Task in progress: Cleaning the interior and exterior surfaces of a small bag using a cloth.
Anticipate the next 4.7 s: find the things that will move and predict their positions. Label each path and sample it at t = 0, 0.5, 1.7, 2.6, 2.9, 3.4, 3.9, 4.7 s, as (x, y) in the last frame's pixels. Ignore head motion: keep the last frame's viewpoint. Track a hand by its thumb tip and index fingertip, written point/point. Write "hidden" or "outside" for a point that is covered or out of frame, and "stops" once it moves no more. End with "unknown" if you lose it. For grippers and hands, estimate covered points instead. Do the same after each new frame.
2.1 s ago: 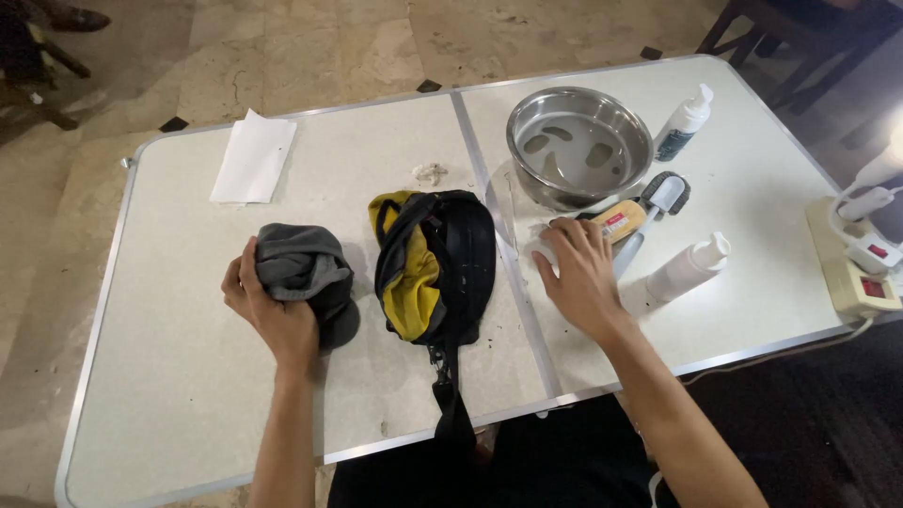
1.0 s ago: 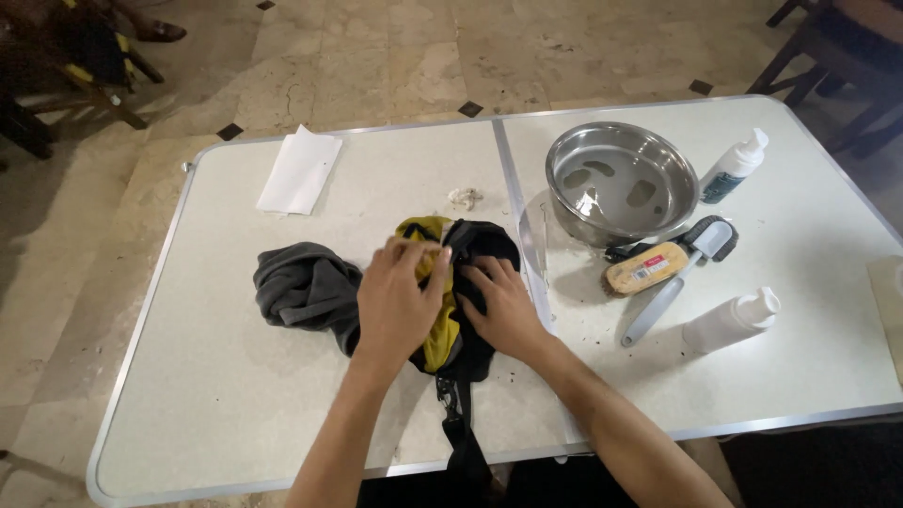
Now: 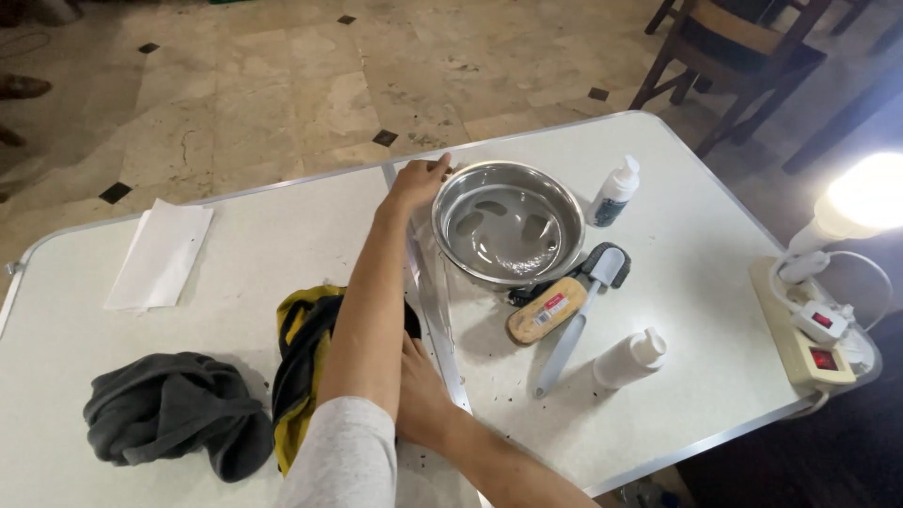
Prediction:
black bag with yellow lining: (332, 360) (354, 374) (389, 345) (390, 346) (385, 345) (372, 352) (334, 368) (352, 349)
left hand: (449, 153)/(450, 179) (275, 318)/(281, 282) (285, 354)/(276, 327) (440, 442)/(416, 382) (311, 389)/(304, 392) (392, 428)/(385, 423) (254, 361)/(238, 320) (258, 336)/(291, 325)
right hand: (370, 385)/(368, 374) (359, 373)/(358, 351) (382, 334)/(376, 303) (405, 335)/(401, 301) (411, 321)/(408, 291) (402, 329)/(398, 333) (388, 317)/(383, 315) (382, 340)/(390, 337)

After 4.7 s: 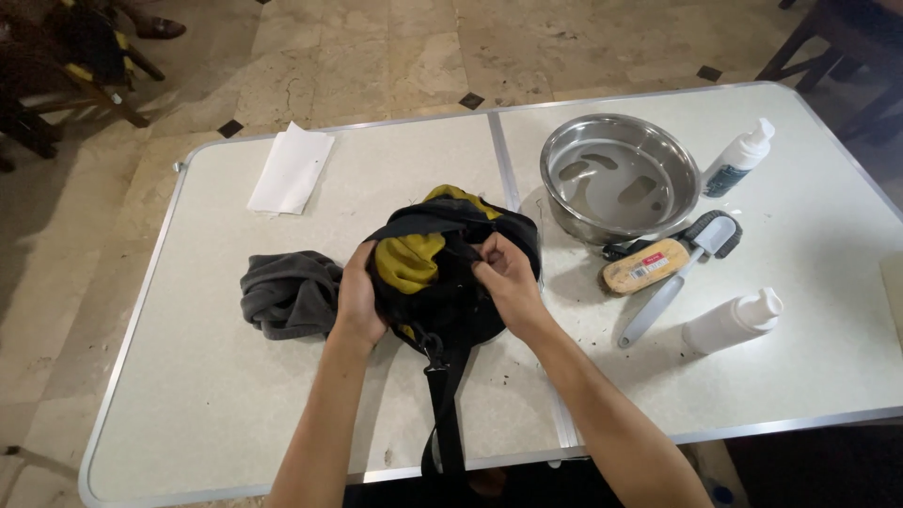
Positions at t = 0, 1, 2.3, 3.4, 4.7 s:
black bag with yellow lining: (449, 268) (462, 285) (463, 282) (452, 274) (448, 276)
dark gray cloth: (291, 295) (291, 295) (285, 311) (302, 323) (302, 323)
left hand: (377, 238)/(401, 237) (429, 244)/(418, 227) (406, 237)/(438, 246) (430, 260)/(427, 233) (459, 288)/(450, 238)
right hand: (476, 265)/(485, 263) (474, 260)/(450, 237) (298, 361)/(323, 338) (466, 287)/(483, 235) (483, 279)/(474, 276)

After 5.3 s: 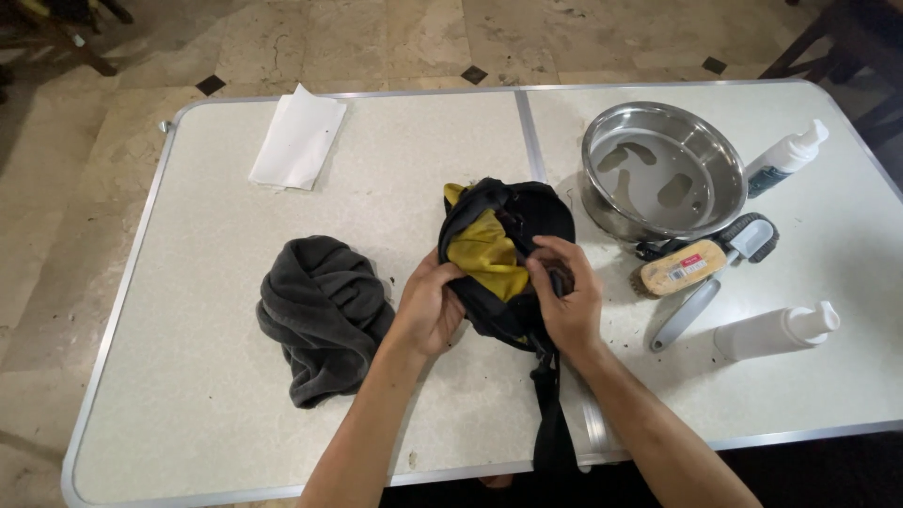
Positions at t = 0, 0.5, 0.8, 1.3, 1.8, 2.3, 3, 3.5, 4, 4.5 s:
black bag with yellow lining: (501, 264) (474, 243) (481, 249) (475, 255) (473, 255) (465, 255) (472, 251) (470, 254) (470, 255) (462, 250)
left hand: (468, 268)/(475, 236) (429, 250)/(435, 228) (450, 243)/(465, 231) (444, 234)/(453, 229) (449, 233)/(460, 234) (462, 232)/(470, 229) (498, 235)/(496, 266) (485, 235)/(492, 252) (483, 235)/(493, 249) (475, 235)/(479, 245)
right hand: (532, 259)/(534, 241) (492, 289)/(506, 288) (494, 292)/(500, 262) (494, 297)/(500, 284) (496, 284)/(505, 280) (494, 245)/(500, 233) (504, 222)/(508, 222) (514, 228)/(510, 232) (504, 234)/(502, 232) (481, 270)/(480, 276)

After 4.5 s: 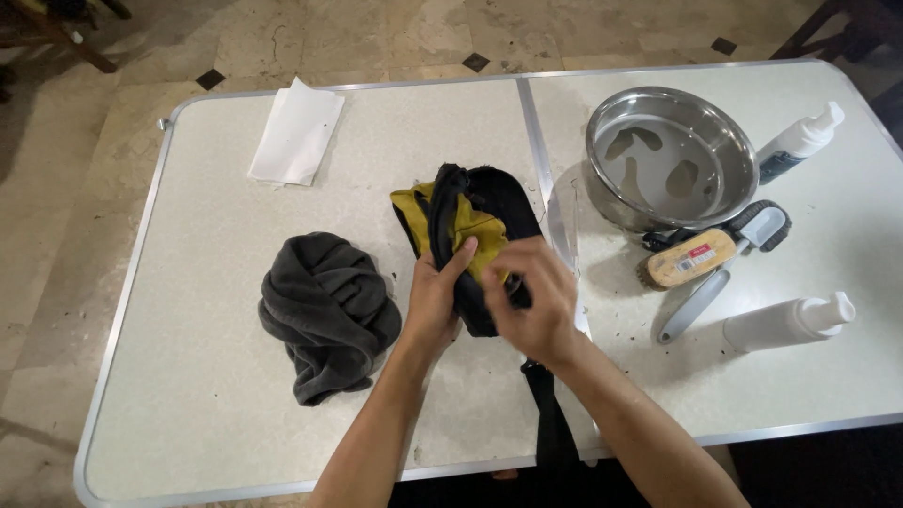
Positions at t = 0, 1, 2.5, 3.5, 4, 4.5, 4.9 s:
black bag with yellow lining: (466, 244) (465, 233) (479, 230) (478, 226) (483, 231) stops
dark gray cloth: (327, 313) (446, 362) (453, 371) (456, 375) stops
left hand: (479, 229)/(484, 239) (470, 228)/(468, 236) (452, 239)/(453, 213) (477, 241)/(485, 250) (471, 240)/(443, 212) (483, 233)/(467, 246) (492, 234)/(481, 253)
right hand: (486, 265)/(485, 271) (520, 237)/(528, 218) (510, 240)/(508, 228) (495, 253)/(490, 244) (520, 233)/(515, 224) (523, 236)/(521, 226) (507, 251)/(503, 241)

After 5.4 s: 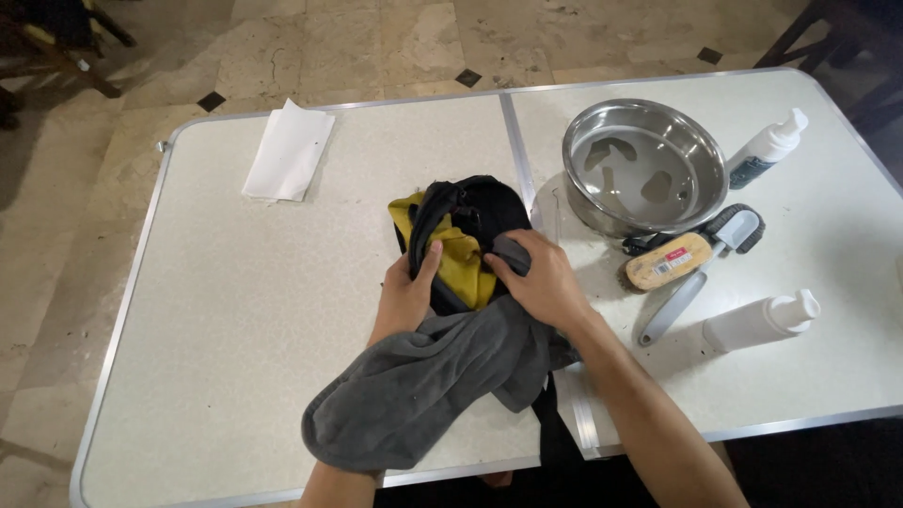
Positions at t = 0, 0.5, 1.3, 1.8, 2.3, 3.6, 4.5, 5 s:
black bag with yellow lining: (459, 240) (452, 243) (442, 250) (452, 252) (457, 249) stops
dark gray cloth: (435, 374) (434, 360) (437, 385) (433, 394) (444, 386) (469, 381) stops
left hand: (444, 242)/(439, 254) (393, 256)/(397, 257) (400, 308)/(381, 272) (416, 296)/(416, 258) (410, 301)/(368, 253) (449, 261)/(455, 260) (446, 263)/(427, 240) (460, 268)/(447, 239)
right hand: (487, 251)/(496, 241) (490, 254)/(504, 243) (450, 312)/(451, 296) (450, 342)/(449, 335) (461, 293)/(457, 283) (479, 262)/(482, 253) (479, 262)/(480, 253) (488, 253)/(487, 245)

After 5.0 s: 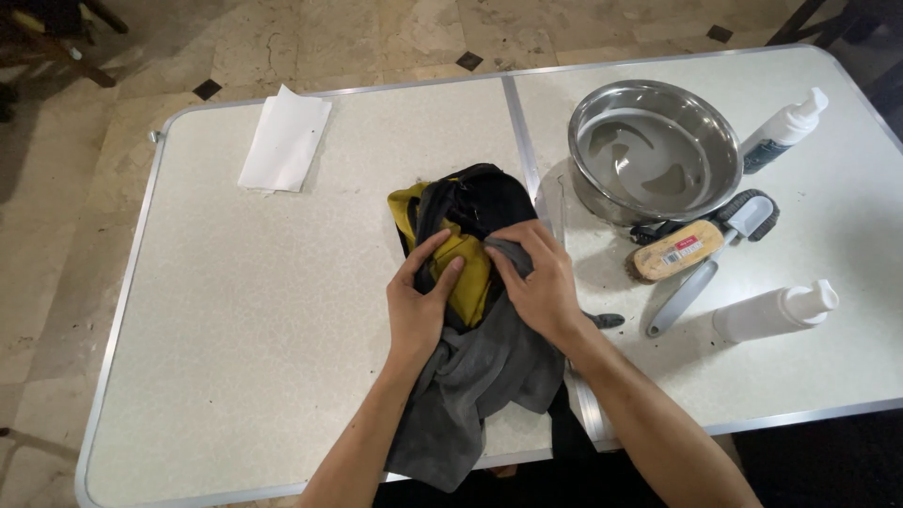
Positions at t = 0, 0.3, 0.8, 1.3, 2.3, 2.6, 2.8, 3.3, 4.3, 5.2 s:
black bag with yellow lining: (460, 237) (462, 236) (463, 235) (463, 240) (463, 233) (484, 225) stops
dark gray cloth: (473, 381) (474, 381) (473, 381) (472, 382) (479, 384) (483, 378) (486, 383) (493, 376) stops
left hand: (462, 260)/(448, 230) (454, 258)/(443, 229) (450, 258)/(439, 223) (435, 259)/(411, 211) (474, 259)/(487, 204) (486, 269)/(482, 197) (480, 275)/(466, 206) (474, 281)/(447, 214) (481, 283)/(461, 227) (483, 262)/(442, 221)
right hand: (491, 245)/(490, 236) (480, 254)/(476, 246) (475, 264)/(477, 253) (492, 245)/(494, 238) (508, 240)/(514, 230) (503, 239)/(505, 225) (495, 244)/(497, 236) (508, 233)/(511, 224) (498, 239)/(502, 230) (497, 245)/(497, 238)

